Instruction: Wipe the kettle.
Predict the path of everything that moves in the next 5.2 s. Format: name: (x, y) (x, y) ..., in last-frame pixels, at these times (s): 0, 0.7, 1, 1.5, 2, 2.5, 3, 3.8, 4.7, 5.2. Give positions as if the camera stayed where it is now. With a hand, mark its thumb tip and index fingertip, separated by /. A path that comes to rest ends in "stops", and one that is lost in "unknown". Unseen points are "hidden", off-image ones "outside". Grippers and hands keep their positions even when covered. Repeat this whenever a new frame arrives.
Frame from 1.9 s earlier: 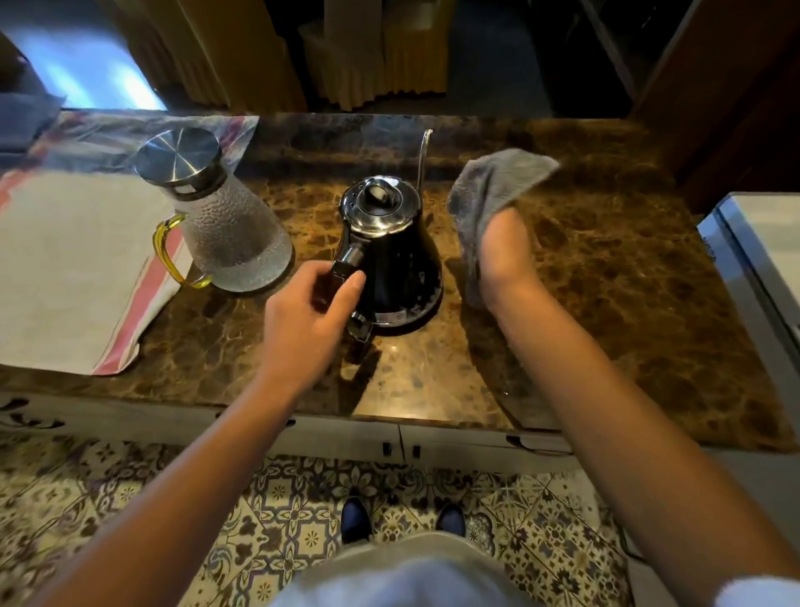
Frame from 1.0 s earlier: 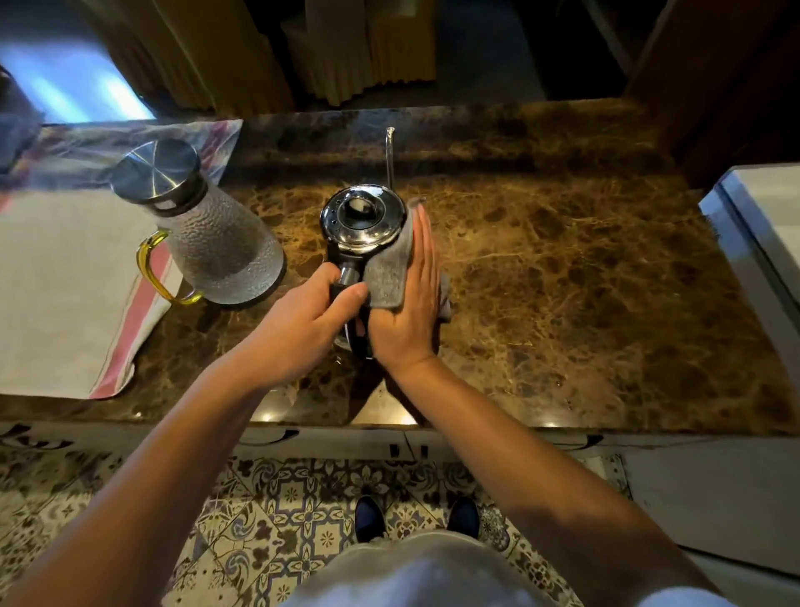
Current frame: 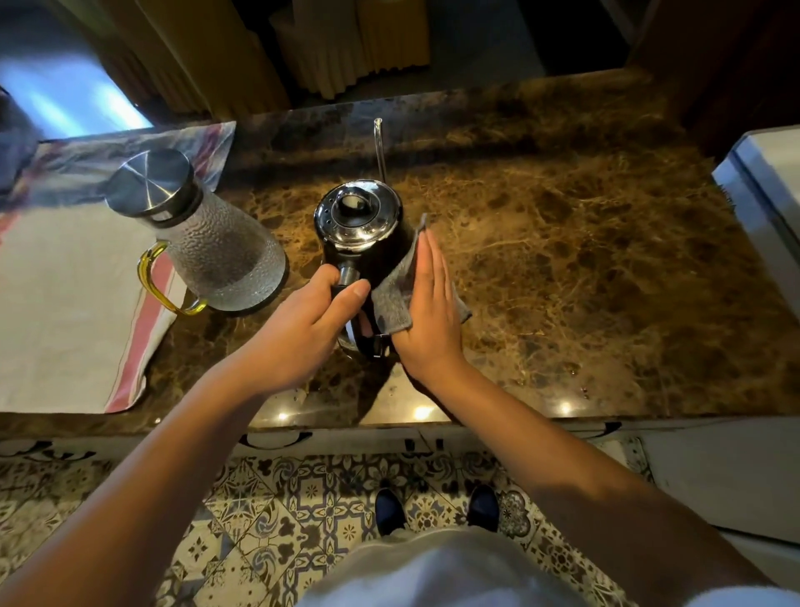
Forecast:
black gooseneck kettle: (369, 263) (372, 268) (374, 266) (371, 264) (376, 264) (374, 270) (370, 271) (376, 289) (372, 290) (367, 310)
gray cleaning cloth: (398, 294) (430, 284) (403, 323) (412, 323) (445, 298) (415, 235) (428, 316) (462, 261) (463, 318) (432, 293)
left hand: (363, 282)/(361, 304) (356, 286)/(363, 304) (360, 281)/(365, 310) (360, 277)/(366, 299) (338, 274)/(341, 305) (326, 270)/(326, 291) (315, 264)/(317, 282) (304, 224)/(320, 211) (310, 216)/(312, 228) (327, 204)/(330, 224)
right hand: (376, 296)/(426, 237) (418, 286)/(421, 232) (394, 332)/(441, 271) (400, 331)/(435, 265) (450, 275)/(438, 248) (421, 221)/(401, 187) (444, 292)/(434, 266) (452, 247)/(419, 251) (463, 305)/(445, 293) (411, 278)/(394, 265)

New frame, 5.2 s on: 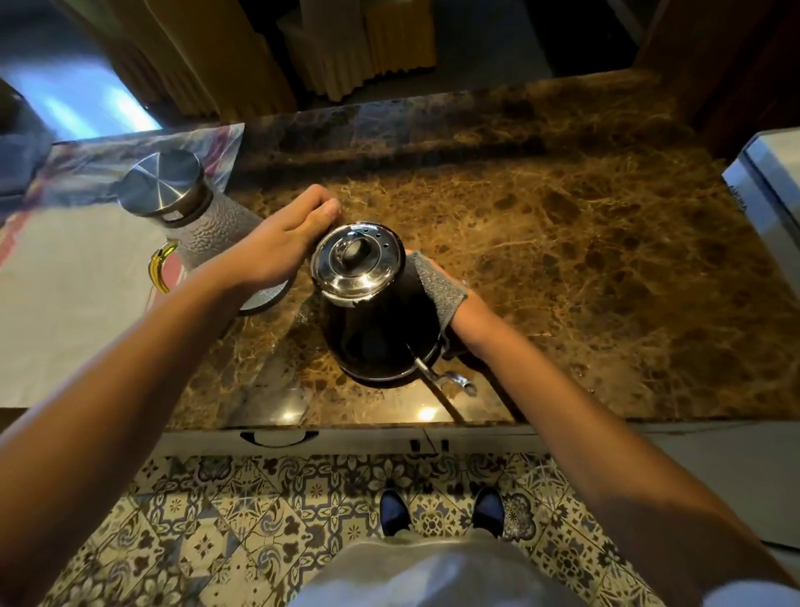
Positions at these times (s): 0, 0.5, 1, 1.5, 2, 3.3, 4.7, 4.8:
gray cleaning cloth: (439, 293) (410, 263) (420, 326) (422, 310) (427, 300) (399, 325) (405, 301) (407, 310)
left hand: (335, 204)/(338, 224) (348, 204)/(358, 208) (348, 205)/(352, 214) (334, 212)/(337, 190) (373, 269)/(365, 210) (344, 293)/(361, 223) (340, 286)/(347, 220) (341, 286)/(344, 221)
right hand: (418, 278)/(402, 265) (398, 261)/(380, 261) (415, 287)/(404, 259) (411, 263)/(387, 246) (411, 273)/(388, 267) (396, 249)/(373, 226) (398, 225)/(368, 252) (394, 240)/(376, 255)

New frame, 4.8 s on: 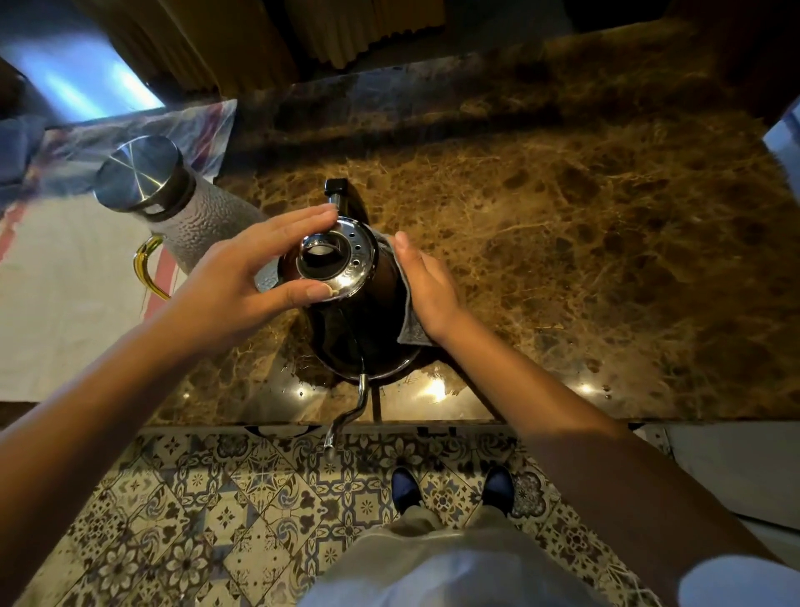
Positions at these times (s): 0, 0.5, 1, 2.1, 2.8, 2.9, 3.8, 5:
black gooseneck kettle: (354, 304) (357, 307) (363, 309) (365, 274) (365, 272) (367, 273) (366, 274) (395, 266)
gray cleaning cloth: (406, 304) (410, 331) (435, 355) (457, 320) (458, 292) (457, 296) (480, 292) (461, 226)
left hand: (329, 286)/(332, 212) (333, 289)/(329, 215) (347, 289)/(331, 219) (360, 247)/(310, 202) (365, 253)/(298, 183) (367, 256)/(303, 182) (259, 264)/(263, 230) (366, 331)/(328, 305)
right hand: (390, 230)/(373, 244) (413, 309)/(418, 269) (437, 345)/(443, 308) (398, 326)/(437, 288) (379, 312)/(426, 267) (384, 330)/(423, 282) (482, 240)/(490, 217) (419, 168)/(419, 147)

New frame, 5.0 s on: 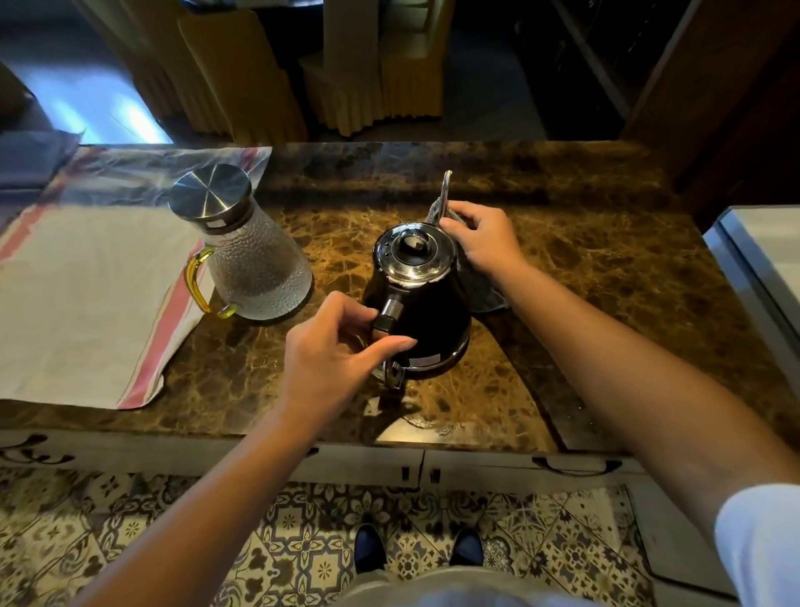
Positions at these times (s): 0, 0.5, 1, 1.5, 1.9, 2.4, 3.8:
black gooseneck kettle: (419, 298) (408, 326) stops
gray cleaning cloth: (471, 273) (491, 249) (523, 277) (517, 339) (587, 322) (667, 273) (618, 316)
left hand: (408, 341)/(373, 318) (368, 258)/(369, 251) (488, 250)/(478, 249) (574, 260)/(568, 251) (646, 262)/(648, 251) (684, 192)/(680, 190) (595, 313)/(572, 272)
right hand: (443, 221)/(442, 205) (505, 199)/(492, 188) (568, 227)/(556, 203) (554, 304)/(546, 247) (601, 302)/(578, 291) (705, 217)/(674, 208) (638, 288)/(629, 266)

